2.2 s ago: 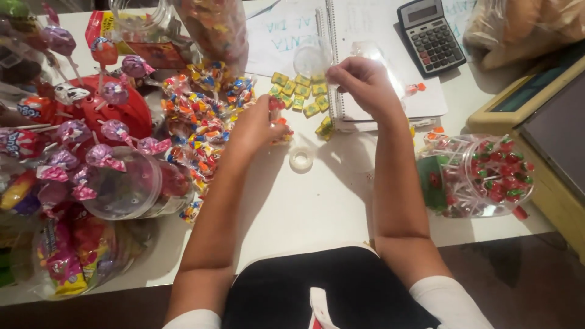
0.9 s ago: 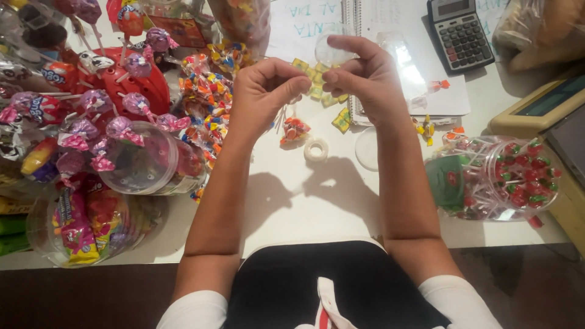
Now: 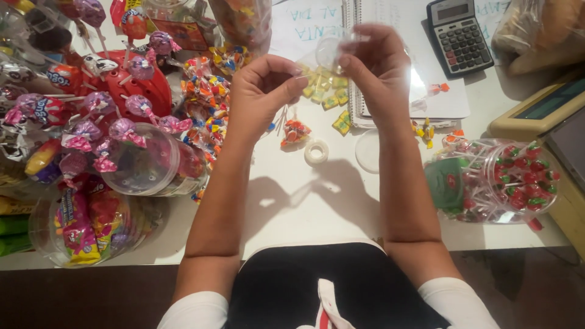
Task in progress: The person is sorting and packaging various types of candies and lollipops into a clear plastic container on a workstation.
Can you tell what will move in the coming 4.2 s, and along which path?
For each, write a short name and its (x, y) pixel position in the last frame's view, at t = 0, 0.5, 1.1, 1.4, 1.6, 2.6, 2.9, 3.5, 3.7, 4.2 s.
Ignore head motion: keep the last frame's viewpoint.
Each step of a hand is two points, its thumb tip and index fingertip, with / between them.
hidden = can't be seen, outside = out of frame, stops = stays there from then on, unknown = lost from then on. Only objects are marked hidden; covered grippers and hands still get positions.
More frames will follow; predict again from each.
small clear plastic bag: (318, 69) (315, 73) (308, 71) (309, 72) (304, 75) (262, 81) (276, 92) (286, 86) stops
bunch of orange and yellow wrapped candies: (295, 133) (295, 133) (295, 133) (295, 133) (295, 133) (313, 119) (343, 57) (301, 68) stops
left hand: (306, 80)/(297, 75) (312, 82)/(308, 76) (295, 81)/(288, 88) (299, 79)/(305, 76) (281, 76)/(292, 67) (268, 78)/(260, 53) (275, 84)/(281, 79) (297, 98)/(292, 71) (294, 95)/(289, 66) (286, 93)/(291, 56)
right hand: (339, 59)/(354, 35) (311, 83)/(317, 71) (322, 72)/(322, 64) (319, 73)/(318, 67) (321, 70)/(318, 60) (307, 114)/(323, 119) (372, 54)/(373, 62) (307, 91)/(333, 91) (302, 95)/(325, 93) (308, 89)/(320, 54)

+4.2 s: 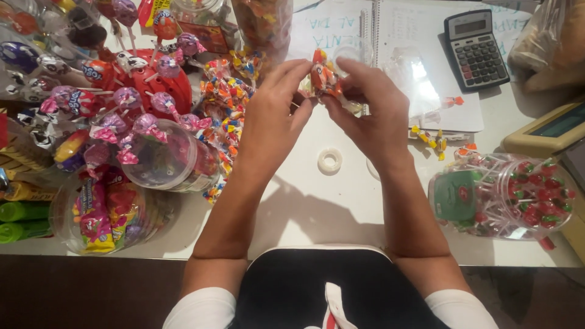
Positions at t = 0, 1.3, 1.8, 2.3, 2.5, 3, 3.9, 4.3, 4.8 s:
small clear plastic bag: (307, 90) (309, 92) (316, 89) (321, 88) (323, 90) (329, 84) (337, 72) (335, 62) (339, 50)
bunch of orange and yellow wrapped candies: (324, 78) (360, 83) (355, 91) (352, 90) (338, 91) (341, 81) (347, 82) (341, 78) (340, 76)
left hand: (306, 99)/(313, 64) (309, 100)/(320, 68) (313, 104)/(320, 66) (316, 105)/(324, 66) (319, 110)/(327, 68) (321, 108)/(331, 60) (330, 105)/(337, 64) (325, 99)/(322, 56) (339, 100)/(325, 60)
right hand: (328, 97)/(342, 64) (368, 96)/(362, 69) (342, 99)/(381, 88) (335, 95)/(372, 93) (324, 100)/(357, 97) (334, 96)/(363, 87) (346, 100)/(374, 82) (338, 100)/(370, 78) (341, 92)/(353, 87)

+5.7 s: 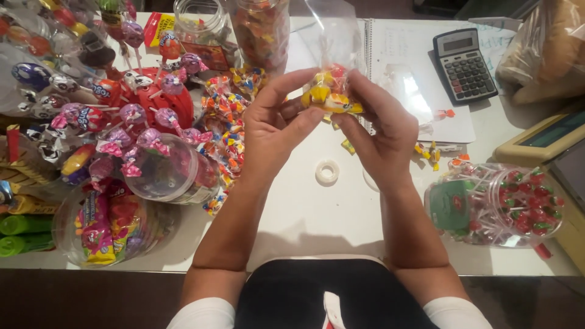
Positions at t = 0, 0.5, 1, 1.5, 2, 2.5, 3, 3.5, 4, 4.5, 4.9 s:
small clear plastic bag: (333, 58) (329, 58) (330, 55) (307, 46) (308, 50) (309, 49) (301, 46) (305, 46) (314, 48) (308, 56) (298, 70)
bunch of orange and yellow wrapped candies: (331, 91) (329, 92) (330, 82) (308, 67) (308, 68) (312, 68) (311, 65) (314, 64) (310, 63) (306, 63) (301, 68)
left hand: (321, 112)/(311, 74) (328, 114)/(315, 78) (324, 102)/(317, 67) (304, 84)/(294, 54) (304, 84)/(294, 68) (303, 85)/(299, 59) (310, 84)/(301, 73) (310, 85)/(303, 73) (307, 85)/(303, 73) (299, 85)/(295, 66) (309, 87)/(295, 51)
right hand: (338, 116)/(357, 76) (335, 114)/(346, 85) (335, 102)/(346, 66) (305, 84)/(312, 53) (313, 84)/(320, 71) (312, 81)/(316, 55) (320, 82)/(326, 71) (316, 83)/(322, 57) (320, 88)/(320, 82) (316, 92)/(317, 95) (314, 89)/(312, 91)

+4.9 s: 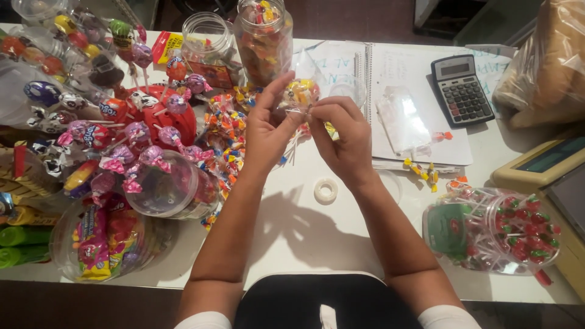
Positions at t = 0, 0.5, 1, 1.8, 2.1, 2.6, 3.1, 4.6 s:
small clear plastic bag: (298, 95) (283, 100) (292, 104) (301, 137) (297, 137) (280, 128) (282, 127) (312, 127)
bunch of orange and yellow wrapped candies: (301, 93) (288, 91) (299, 95) (304, 136) (298, 137) (280, 128) (283, 126) (312, 130)
bunch of red and green lollipops: hidden hidden hidden hidden hidden (295, 135) (318, 110) (327, 125)
left hand: (308, 111)/(295, 76) (296, 103)/(277, 81) (301, 104)/(281, 90) (295, 139)/(298, 141) (291, 137)/(300, 135) (269, 121)/(280, 115) (274, 124)/(283, 112) (308, 138)/(320, 116)
right hand: (312, 114)/(311, 115) (293, 132)/(291, 138) (301, 129)/(302, 132) (317, 134)/(309, 126) (317, 137)/(310, 133) (306, 141)/(294, 142) (320, 112)/(315, 109) (331, 135)/(327, 130)

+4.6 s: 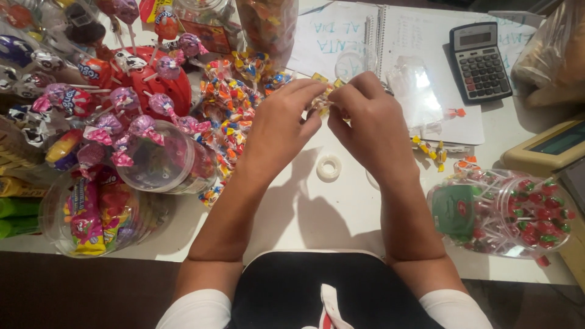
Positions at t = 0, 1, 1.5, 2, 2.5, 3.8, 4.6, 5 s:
small clear plastic bag: (320, 97) (323, 80) (313, 59) (319, 76) (320, 87) (317, 96) stops
bunch of orange and yellow wrapped candies: (320, 101) (319, 71) (310, 59) (312, 73) (313, 83) (311, 92) stops
bunch of red and green lollipops: (336, 95) (350, 92) (353, 88) (355, 91) (356, 96) (356, 108) (358, 108) (358, 102)
left hand: (316, 110)/(329, 85) (316, 103)/(334, 75) (326, 99)/(345, 79) (279, 62)/(286, 44) (306, 80)/(310, 63) (322, 105)/(300, 90) (330, 121)/(317, 51) (339, 115)/(303, 36)
right hand: (340, 107)/(337, 101) (338, 95)/(350, 86) (331, 82)/(341, 77) (335, 94)/(350, 89) (336, 100)/(355, 90) (340, 115)/(355, 106) (345, 112)/(337, 84) (349, 106)/(349, 100)

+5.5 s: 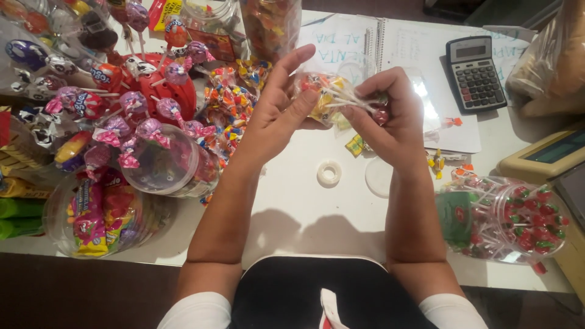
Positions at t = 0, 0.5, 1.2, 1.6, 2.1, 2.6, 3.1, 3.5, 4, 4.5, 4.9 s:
small clear plastic bag: (322, 97) (327, 95) (327, 96) (327, 99) (328, 106) (323, 133) (327, 130) (331, 128) (334, 132) (335, 130) (337, 124)
bunch of orange and yellow wrapped candies: (317, 95) (321, 91) (321, 94) (319, 98) (320, 106) (317, 139) (322, 138) (329, 135) (333, 138) (334, 137) (335, 131)
bunch of red and green lollipops: (362, 104) (363, 105) (363, 106) (363, 108) (368, 117) (357, 132) (355, 109) (343, 101) (343, 105) (343, 105) (344, 96)
left hand: (315, 93)/(310, 49) (323, 99)/(318, 49) (337, 112)/(315, 48) (338, 118)/(314, 55) (338, 122)/(338, 93) (329, 118)/(333, 112) (327, 111)/(329, 113) (328, 114)/(325, 112) (331, 112)/(326, 115) (336, 109)/(330, 109) (331, 101)/(326, 107)
right hand: (347, 108)/(363, 97) (348, 108)/(365, 93) (351, 111)/(367, 91) (358, 119)/(370, 91) (355, 118)/(369, 111) (341, 135)/(346, 128) (339, 124)/(361, 91) (345, 107)/(349, 79) (362, 110)/(347, 85) (362, 108)/(350, 88) (357, 104)/(364, 75)

